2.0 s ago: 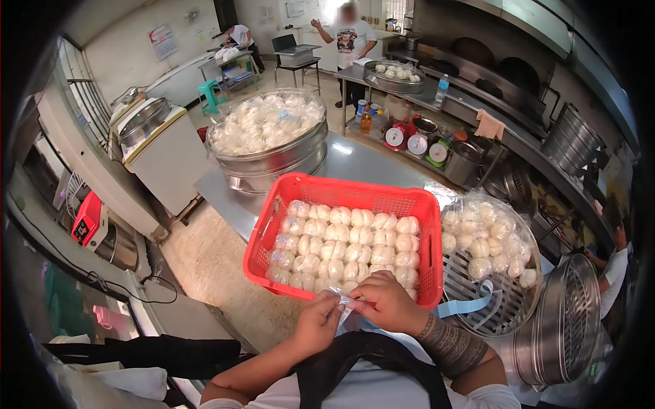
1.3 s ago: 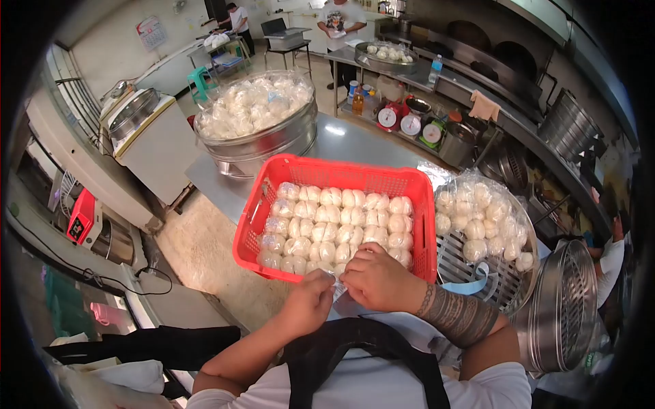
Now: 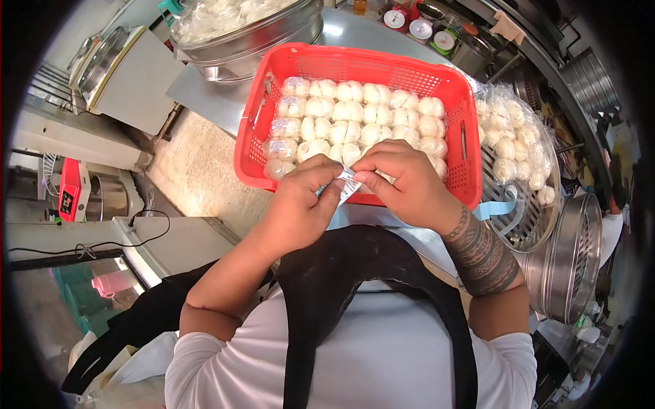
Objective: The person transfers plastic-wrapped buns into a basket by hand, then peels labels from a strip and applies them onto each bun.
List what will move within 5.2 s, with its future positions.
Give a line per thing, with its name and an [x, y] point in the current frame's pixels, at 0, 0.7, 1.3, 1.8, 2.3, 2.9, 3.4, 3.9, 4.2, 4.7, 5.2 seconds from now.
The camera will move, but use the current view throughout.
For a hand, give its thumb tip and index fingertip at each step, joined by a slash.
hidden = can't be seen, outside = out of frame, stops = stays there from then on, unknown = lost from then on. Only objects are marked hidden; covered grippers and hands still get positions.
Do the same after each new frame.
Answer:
blue backing strip of labels: [346, 190] [298, 195] [294, 209] [298, 212] [347, 195] [381, 208] [344, 212] [326, 227] [320, 225] [314, 194] [360, 201]
small white printed label: [347, 177] [305, 144] [272, 168] stops
small white printed label: hidden hidden hidden hidden [354, 190] [390, 194] [365, 178] [323, 175] [307, 173] stops
small white printed label: hidden hidden hidden hidden hidden hidden hidden hidden hidden [317, 195] [356, 185]
left hand: [338, 185]/[343, 176] [292, 202]/[298, 192] [288, 218]/[294, 205] [293, 221]/[297, 210] [345, 203]/[346, 196] [386, 205]/[390, 199] [341, 221]/[346, 215] [322, 235]/[328, 227] [318, 233]/[322, 225] [313, 200]/[316, 203] [368, 192]/[366, 187]
right hand: [360, 180]/[362, 175] [298, 141]/[302, 141] [283, 174]/[275, 170] [288, 182]/[263, 170] [360, 187]/[337, 163] [401, 212]/[406, 194] [369, 172]/[367, 170] [311, 174]/[306, 169] [337, 183]/[319, 174] [353, 152]/[342, 131] [378, 195]/[374, 176]

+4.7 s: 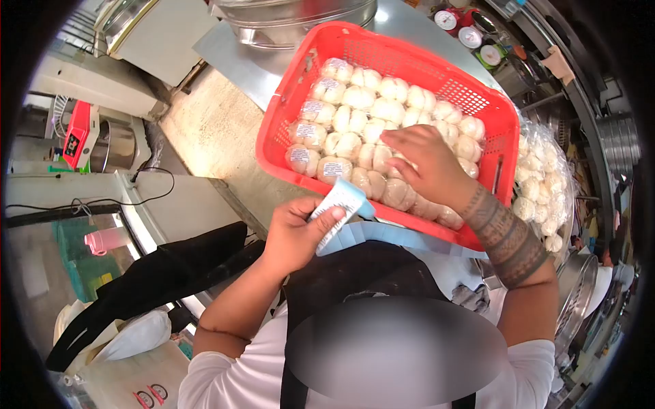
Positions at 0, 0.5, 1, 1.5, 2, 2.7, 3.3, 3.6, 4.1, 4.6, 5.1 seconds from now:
blue backing strip of labels: [343, 206] [394, 232] [390, 243] [347, 232] [349, 227] [347, 210] [447, 219] [438, 219] [388, 226] [359, 215] [340, 189]
small white printed label: [341, 197] [384, 199] [380, 201] [349, 194] [346, 169] [342, 143] stops
small white printed label: hidden hidden hidden hidden hidden hidden [426, 193] [423, 181] [386, 196] [372, 164] [360, 138]
left hand: [341, 213]/[342, 214] [404, 222]/[401, 215] [394, 227]/[396, 218] [350, 217]/[354, 208] [342, 242]/[348, 233] [341, 217]/[346, 214] [427, 237]/[432, 225] [432, 230]/[436, 226] [398, 230]/[399, 223] [349, 224]/[355, 214] [334, 200]/[342, 191]
right hand: [393, 166]/[386, 139] [414, 231]/[416, 210] [423, 234]/[415, 220] [367, 217]/[361, 204] [347, 129]/[346, 127] [370, 178]/[358, 152] [472, 210]/[474, 198] [479, 254]/[498, 233] [414, 230]/[412, 214] [358, 107]/[352, 103] [347, 140]/[344, 106]

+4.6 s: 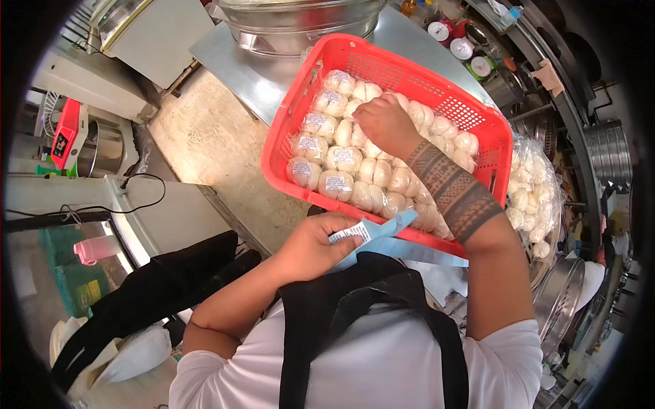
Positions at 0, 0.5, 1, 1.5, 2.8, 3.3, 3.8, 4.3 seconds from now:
blue backing strip of labels: [368, 231] [351, 207] [379, 195] [428, 253] [351, 206] [374, 202] [437, 234] [419, 250]
small white printed label: [376, 179] [363, 153] [352, 132] stops
small white printed label: hidden hidden [374, 189] [411, 219] [360, 110] stops
small white printed label: hidden hidden hidden hidden hidden [377, 195] [440, 230] [426, 239]
left hand: [359, 241]/[364, 231] [346, 217]/[352, 208] [380, 204]/[375, 204] [428, 247]/[435, 239] [340, 213]/[348, 203] [372, 204]/[376, 200] [427, 250]/[428, 241] [427, 247]/[425, 243]
right hand: [363, 123]/[357, 118] [350, 155]/[348, 121] [430, 197]/[429, 177] [443, 257]/[446, 236] [369, 142]/[367, 119] [378, 151]/[378, 132] [455, 226]/[449, 211] [438, 257]/[439, 242]

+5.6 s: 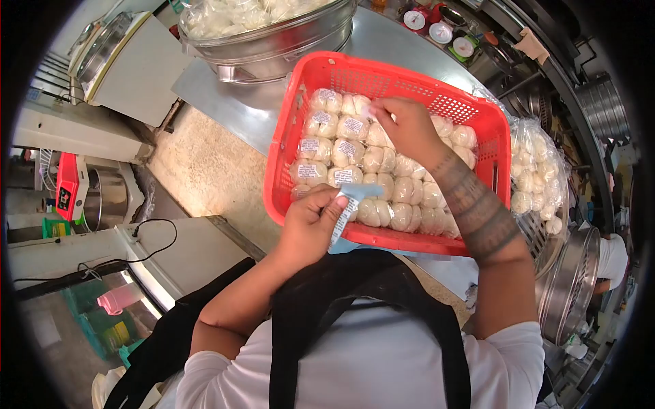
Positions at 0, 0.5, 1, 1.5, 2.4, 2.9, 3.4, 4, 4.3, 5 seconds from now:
blue backing strip of labels: [349, 204] [354, 209] [354, 210] [448, 289] [470, 342] [437, 310] [414, 286] [419, 286] [421, 274] [453, 293]
small white printed label: [368, 107] [361, 106] [356, 104] stops
small white printed label: hidden hidden hidden [448, 273] [467, 321] [454, 249] [414, 229] [375, 210] stops
small white printed label: hidden hidden hidden hidden hidden hidden hidden hidden [421, 263] [455, 273]
left hand: [345, 201]/[349, 199] [350, 212]/[351, 210] [349, 207]/[349, 207] [452, 291]/[449, 287] [476, 335]/[474, 330] [433, 315]/[430, 310] [414, 296]/[413, 289] [420, 292]/[415, 291] [424, 274]/[420, 274] [457, 282]/[457, 276]
right hand: [376, 113]/[374, 110] [363, 115]/[357, 105] [354, 146]/[355, 113] [461, 302]/[446, 270] [480, 341]/[483, 330] [470, 258]/[466, 252] [388, 215]/[381, 207] [397, 227]/[386, 220] [448, 248]/[431, 232] [468, 295]/[470, 276]

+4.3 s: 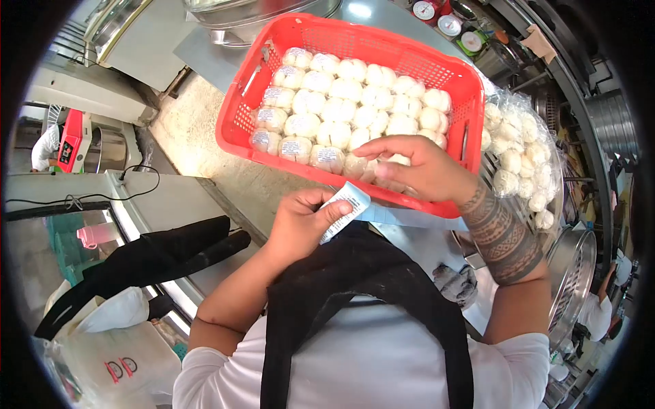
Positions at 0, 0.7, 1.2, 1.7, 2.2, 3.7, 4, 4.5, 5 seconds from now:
blue backing strip of labels: [347, 207] [378, 230] [337, 203] [318, 197] [341, 180] [329, 153] [320, 180] [320, 192] [321, 164]
small white printed label: [352, 198] [386, 209] [356, 136] [335, 132] stops
small white printed label: hidden hidden hidden hidden [354, 160] [343, 110] [347, 82] [344, 96] [341, 108]
small white printed label: hidden hidden hidden hidden hidden [349, 160] [337, 194] [337, 205] [336, 165]
left hand: [348, 206]/[348, 209] [387, 220]/[389, 214] [341, 205]/[342, 200] [319, 197]/[322, 194] [354, 175]/[349, 180] [319, 156]/[326, 151] [310, 189]/[329, 178] [311, 200]/[328, 188] [312, 162]/[321, 161]
right hand: [375, 175]/[360, 160] [398, 236]/[399, 209] [363, 135]/[360, 135] [343, 155]/[336, 139] [361, 188]/[358, 166] [336, 108]/[337, 110] [349, 78]/[350, 79] [342, 131]/[337, 102] [385, 124]/[386, 114]

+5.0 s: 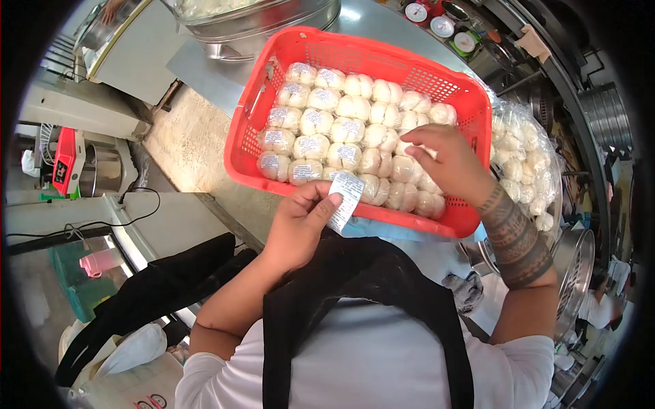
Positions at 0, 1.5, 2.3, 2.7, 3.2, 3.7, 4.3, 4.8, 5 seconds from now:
blue backing strip of labels: [344, 198] [356, 218] [363, 192] [402, 217] [396, 222] [369, 198] [371, 206] [371, 198] [398, 205]
small white printed label: [348, 187] hidden [355, 106] stops
small white printed label: hidden hidden [363, 188] [409, 200] [401, 207] [383, 83] [370, 82] [362, 82] [362, 82]
left hand: [335, 198]/[344, 195] [344, 218]/[351, 213] [353, 184]/[349, 201] [404, 217]/[408, 210] [391, 211]/[396, 206] [360, 193]/[366, 191] [353, 210]/[364, 206] [361, 197]/[365, 197] [389, 199]/[392, 197]
right hand: [405, 155]/[405, 142] [361, 106]/[358, 104] [403, 137]/[403, 125] [413, 217]/[416, 201] [409, 219]/[409, 207] [390, 86]/[391, 83] [353, 101]/[355, 77] [398, 109]/[399, 102] [411, 184]/[401, 176]

